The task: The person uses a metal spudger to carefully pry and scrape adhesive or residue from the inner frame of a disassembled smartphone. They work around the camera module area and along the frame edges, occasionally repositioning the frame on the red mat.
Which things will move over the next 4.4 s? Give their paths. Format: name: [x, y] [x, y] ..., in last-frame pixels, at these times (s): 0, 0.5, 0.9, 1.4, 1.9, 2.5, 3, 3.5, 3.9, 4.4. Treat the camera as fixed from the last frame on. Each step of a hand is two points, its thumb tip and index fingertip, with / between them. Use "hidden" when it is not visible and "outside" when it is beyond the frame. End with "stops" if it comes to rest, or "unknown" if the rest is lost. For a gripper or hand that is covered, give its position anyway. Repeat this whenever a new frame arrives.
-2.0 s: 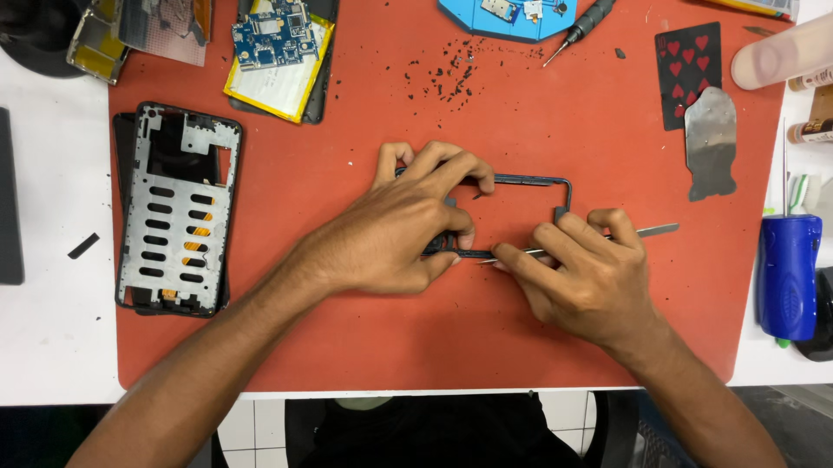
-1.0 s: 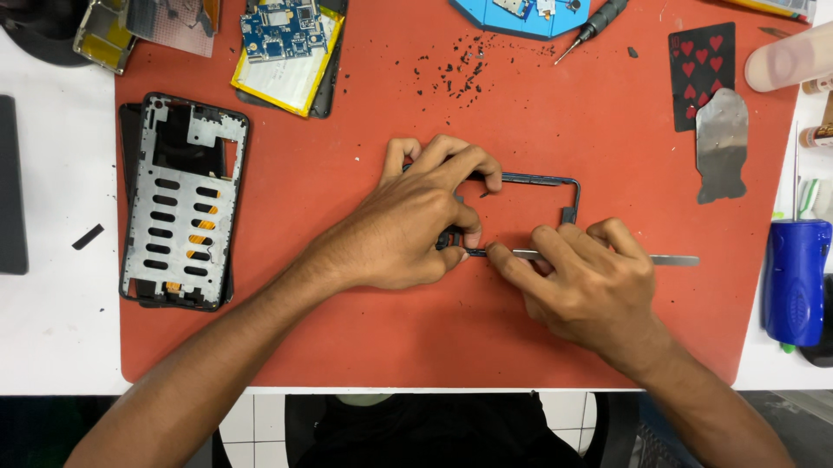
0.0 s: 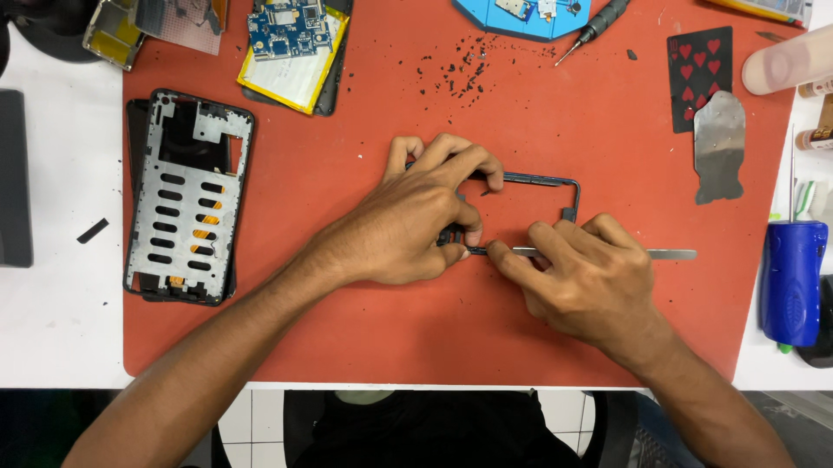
thin metal spudger (tweezers): [590, 254] [578, 245] [575, 249] [575, 261] [571, 255] [559, 272] [557, 266] [558, 269] [561, 266] [554, 265]
left hand: [453, 246]/[458, 259] [463, 246]/[463, 259] [427, 250]/[469, 251] [426, 248]/[470, 253] [431, 249]/[469, 255] [430, 253]/[466, 251] [437, 252]/[466, 251] [432, 252]/[466, 252] [429, 247]/[466, 251] [428, 244]/[462, 253]
right hand: [516, 237]/[498, 248] [540, 232]/[509, 240] [540, 244]/[531, 241] [538, 250]/[538, 255] [536, 249]/[521, 248] [523, 258]/[512, 256] [513, 255]/[510, 257] [523, 256]/[513, 254] [520, 254]/[517, 255] [516, 256]/[505, 254]

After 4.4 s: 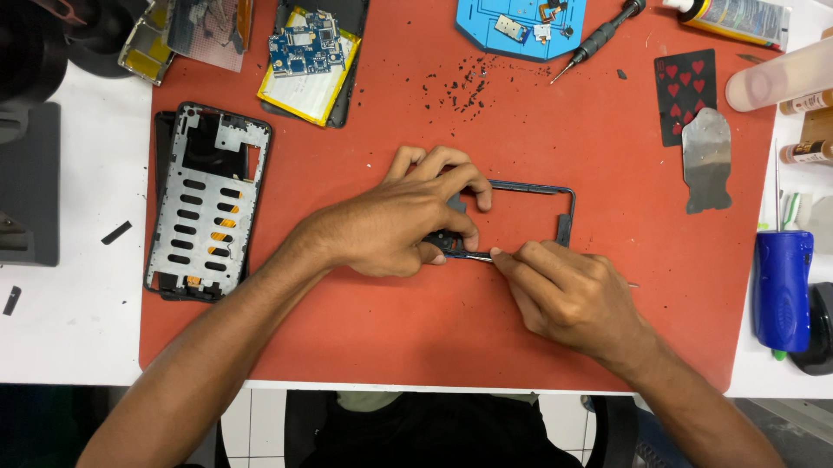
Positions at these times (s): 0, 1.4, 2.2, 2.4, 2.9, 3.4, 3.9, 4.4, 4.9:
thin metal spudger (tweezers): [551, 269] [555, 269] [555, 270] [553, 270] [561, 269] [553, 276] [541, 273] [553, 265] [566, 249]
left hand: [432, 250]/[464, 258] [433, 253]/[468, 257] [411, 251]/[469, 255] [411, 252]/[465, 256] [411, 251]/[463, 256] [414, 252]/[462, 256] [413, 250]/[463, 254] [400, 253]/[462, 246] [415, 259]/[480, 206]
right hand: [514, 260]/[504, 259] [525, 260]/[498, 250] [543, 268]/[493, 248] [542, 265]/[490, 247] [523, 259]/[499, 251] [535, 268]/[494, 254] [495, 259]/[495, 253] [500, 262]/[511, 252] [522, 247]/[517, 235]

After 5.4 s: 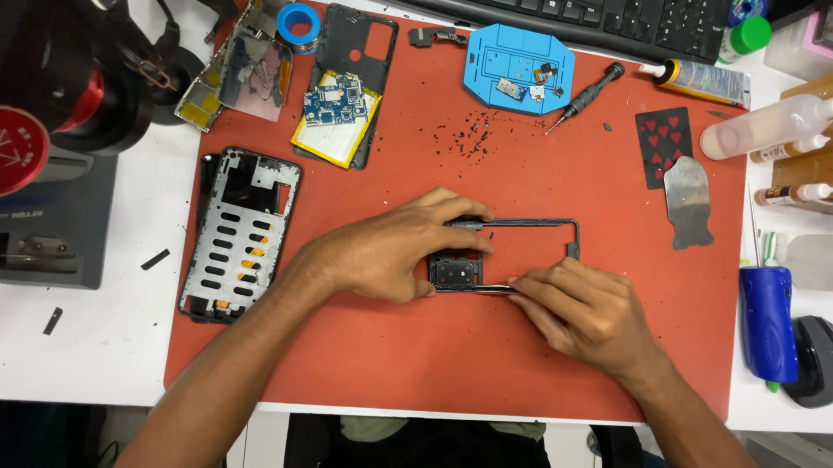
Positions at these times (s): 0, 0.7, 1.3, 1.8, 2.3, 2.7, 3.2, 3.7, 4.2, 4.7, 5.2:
thin metal spudger (tweezers): [557, 291] [564, 296] [556, 293] [560, 293] [555, 297] [550, 293] [552, 299] [551, 298] [548, 301] [546, 299] [549, 307]
left hand: [425, 283]/[491, 255] [432, 294]/[485, 287] [434, 290]/[484, 288] [437, 295]/[487, 282] [437, 297]/[486, 281] [438, 297]/[487, 282] [441, 299]/[490, 284] [428, 297]/[482, 281] [433, 299]/[481, 281] [434, 295]/[494, 283] [429, 273]/[482, 285]
right hand: [513, 290]/[515, 282] [522, 286]/[536, 303] [517, 288]/[520, 294] [521, 285]/[521, 286] [517, 289]/[512, 288] [517, 290]/[509, 290] stops

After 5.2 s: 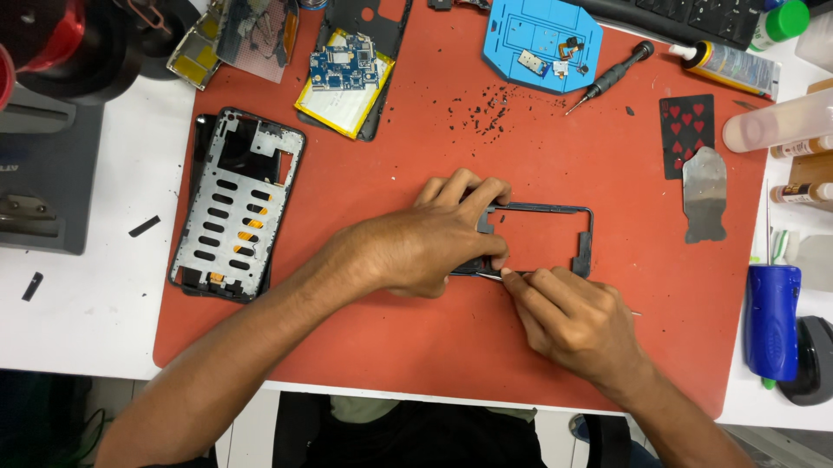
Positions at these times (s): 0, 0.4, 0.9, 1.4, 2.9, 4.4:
thin metal spudger (tweezers): [558, 294] [554, 289] [555, 291] [554, 288] [550, 288] [540, 279]
left hand: [434, 254]/[489, 269] [433, 251]/[491, 270] [438, 252]/[492, 272] [439, 273]/[492, 270] [438, 288]/[504, 236] [439, 287]/[492, 238]
right hand: [520, 279]/[512, 278] [518, 277]/[511, 274] [518, 277]/[503, 269] [517, 276]/[509, 275] [519, 274]/[510, 279] [509, 276]/[490, 265]

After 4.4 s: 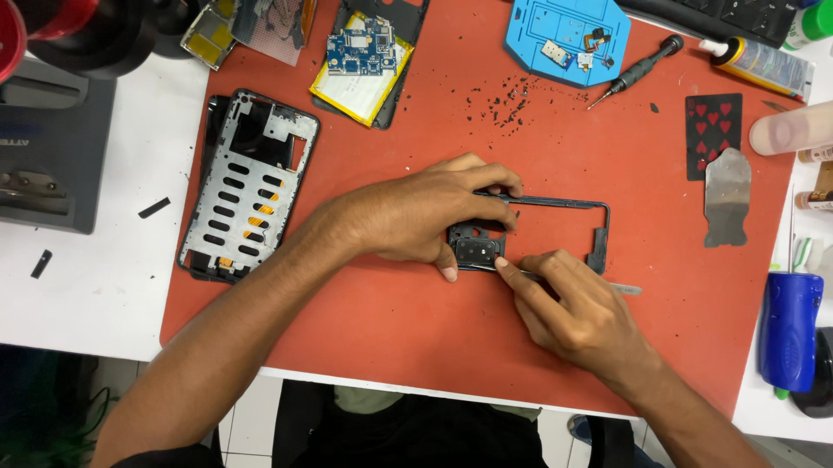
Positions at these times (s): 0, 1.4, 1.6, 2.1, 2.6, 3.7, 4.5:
black phone inner frame: [527, 237] [531, 235] [529, 236] [530, 237] [529, 236] [524, 226] [521, 178]
thin metal spudger (tweezers): [553, 278] [557, 259] [551, 263] [552, 265] [553, 267] [562, 258] [576, 255]
left hand: [448, 282]/[505, 234] [448, 282]/[510, 220] [446, 284]/[510, 220] [447, 283]/[511, 220] [451, 287]/[500, 220] [452, 293]/[496, 210] [478, 277]/[458, 194]
right hand: [521, 274]/[502, 261] [539, 258]/[538, 246] [543, 258]/[534, 254] [544, 257]/[534, 253] [540, 258]/[541, 254] [524, 267]/[537, 245] [548, 257]/[545, 239]

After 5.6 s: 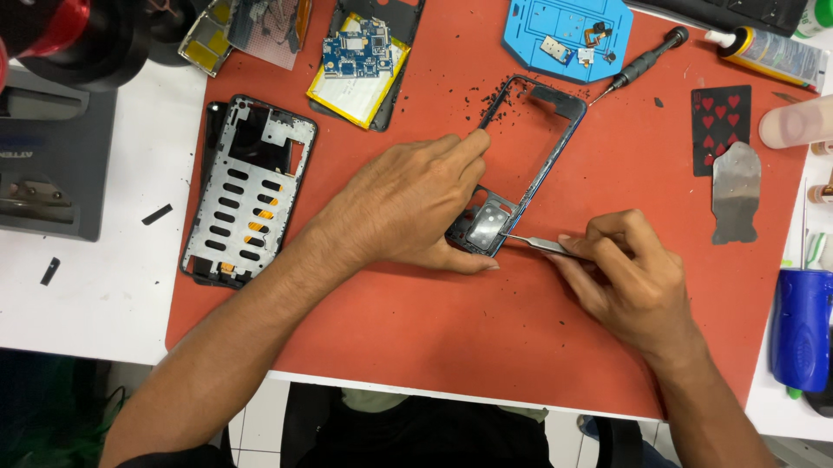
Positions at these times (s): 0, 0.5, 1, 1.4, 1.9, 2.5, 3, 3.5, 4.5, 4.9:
black phone inner frame: [517, 166] [517, 166] [516, 167] [519, 170] [519, 171] [521, 174] [521, 177] [528, 183] [532, 186] [533, 188]
thin metal spudger (tweezers): [584, 254] [587, 243] [588, 254] [588, 257] [584, 257] [582, 248] [578, 249] [575, 256] [581, 251] [566, 265]
left hand: [496, 266]/[454, 194] [495, 266]/[454, 195] [495, 268]/[454, 198] [495, 269]/[457, 200] [492, 272]/[459, 198] [490, 272]/[464, 202] [478, 268]/[487, 207] [479, 268]/[499, 209] [474, 278]/[496, 215] [474, 278]/[493, 214]
right hand: [555, 245]/[576, 249] [544, 255]/[556, 219] [568, 240]/[582, 249] [542, 254]/[550, 237] [553, 247]/[562, 251] [546, 251]/[548, 234] [538, 251]/[545, 241] [531, 255]/[545, 254] [550, 240]/[548, 255] [525, 261]/[522, 248]

